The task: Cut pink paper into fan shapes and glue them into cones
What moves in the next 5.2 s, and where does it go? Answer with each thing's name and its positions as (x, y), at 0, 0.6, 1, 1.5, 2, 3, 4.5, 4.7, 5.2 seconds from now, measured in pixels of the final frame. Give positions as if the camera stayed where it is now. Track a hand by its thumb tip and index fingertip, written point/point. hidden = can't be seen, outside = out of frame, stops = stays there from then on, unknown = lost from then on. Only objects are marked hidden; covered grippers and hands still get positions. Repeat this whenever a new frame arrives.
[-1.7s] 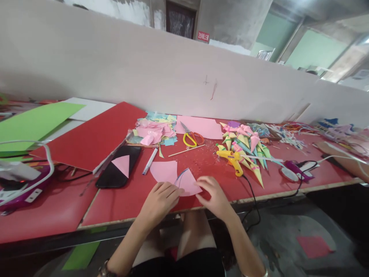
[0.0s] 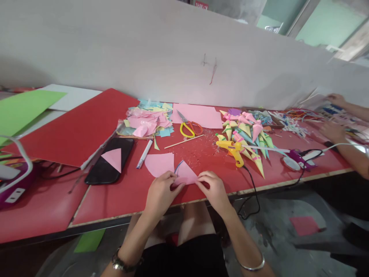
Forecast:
pink paper fan shape: (186, 174) (185, 174) (184, 174) (185, 174) (185, 173) (185, 172) (189, 185) stops
left hand: (182, 182)/(179, 185) (178, 181)/(172, 188) (177, 180)/(172, 188) (179, 181)/(173, 187) (182, 181)/(177, 180) (169, 189)/(185, 183) (184, 199)/(184, 195) (183, 194)/(182, 194) (178, 192)/(172, 197)
right hand: (197, 181)/(196, 184) (197, 179)/(198, 183) (199, 179)/(198, 181) (207, 181)/(198, 181) (196, 179)/(196, 181) (195, 178)/(197, 181) (194, 193)/(190, 194) (191, 191)/(193, 193) (192, 185)/(196, 188)

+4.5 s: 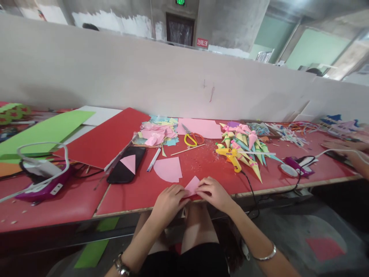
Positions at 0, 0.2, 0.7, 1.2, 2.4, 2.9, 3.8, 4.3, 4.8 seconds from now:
pink paper fan shape: (192, 186) (192, 185) (193, 187) (193, 184) (191, 183) (193, 183) (190, 186) (197, 189) (192, 179)
left hand: (187, 199)/(188, 196) (187, 195)/(186, 195) (183, 193)/(178, 197) (179, 194)/(192, 192) (174, 208)/(179, 191) (173, 206)/(179, 191) (186, 197)/(191, 182) (193, 194)/(197, 186) (188, 181)/(194, 178)
right hand: (197, 193)/(193, 194) (194, 191)/(196, 193) (195, 187)/(199, 189) (195, 186)/(200, 187) (184, 210)/(184, 188) (206, 198)/(205, 181) (199, 179)/(192, 181) (212, 184)/(204, 188) (234, 164)/(238, 157)

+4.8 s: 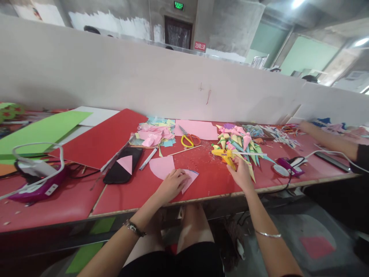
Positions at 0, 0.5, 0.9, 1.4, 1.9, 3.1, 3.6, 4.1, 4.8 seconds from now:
yellow hot glue gun: (225, 156) (224, 154) (205, 172) (201, 175) (201, 176) (200, 176) (204, 171) (206, 166) (210, 162)
right hand: (229, 164)/(233, 158) (225, 162)/(226, 156) (207, 181)/(210, 168) (206, 183)/(206, 173) (209, 182)/(206, 172) (210, 182)/(207, 174) (213, 177)/(210, 169) (215, 173)/(213, 165) (217, 168)/(217, 163)

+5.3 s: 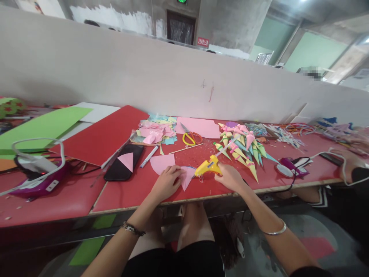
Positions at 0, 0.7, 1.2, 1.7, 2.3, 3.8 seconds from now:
pink paper fan shape: (187, 176) (187, 176) (186, 175) (185, 175) (182, 169) (189, 163)
yellow hot glue gun: (209, 167) (211, 161) (218, 151) (219, 152) stops
left hand: (180, 178)/(186, 174) (179, 178)/(186, 173) (177, 176)/(183, 169) (178, 176)/(182, 166) (179, 170)/(175, 173) (184, 171)/(183, 168)
right hand: (217, 174)/(216, 167) (218, 169)/(218, 163) (220, 159)/(220, 155) (221, 162)/(222, 157) (226, 170)/(226, 169) (186, 165)/(187, 166)

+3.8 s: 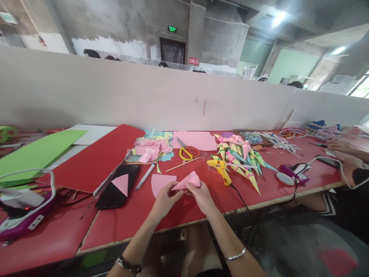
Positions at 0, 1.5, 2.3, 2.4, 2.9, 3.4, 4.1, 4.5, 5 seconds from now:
pink paper fan shape: (189, 182) (188, 182) (186, 184) (186, 185) (185, 191) (185, 191) stops
left hand: (184, 191)/(183, 187) (180, 187)/(182, 194) (180, 186)/(179, 197) (179, 186)/(177, 198) (176, 186)/(175, 196) (170, 186)/(171, 192) (169, 185)/(169, 189) (167, 187)/(167, 193) (165, 188)/(165, 190)
right hand: (186, 184)/(186, 185) (188, 184)/(188, 189) (192, 182)/(193, 190) (191, 183)/(191, 191) (186, 189)/(185, 193) stops

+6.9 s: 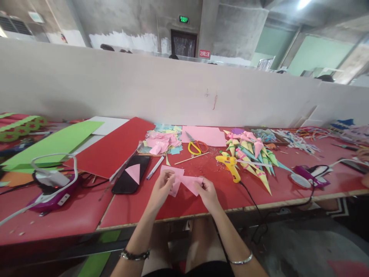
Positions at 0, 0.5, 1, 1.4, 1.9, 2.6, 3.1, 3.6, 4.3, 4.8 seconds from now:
pink paper fan shape: (191, 184) (190, 184) (188, 184) (189, 184) (188, 185) (186, 187) (185, 188) (182, 190) (180, 197) (181, 195)
left hand: (176, 175)/(175, 179) (178, 176)/(176, 182) (172, 175)/(169, 181) (164, 172)/(160, 181) (164, 172)/(163, 179) (179, 186)/(173, 201) (177, 187)/(173, 204) (174, 191)/(172, 207) (171, 202)/(171, 224) (172, 199)/(167, 213)
right hand: (194, 182)/(194, 187) (192, 183)/(192, 188) (191, 183)/(191, 187) (192, 182)/(193, 188) (191, 183)/(189, 187) (189, 183)/(190, 190) (188, 184)/(190, 191) (187, 187)/(190, 194) (184, 193)/(188, 199) (184, 192)/(189, 197)

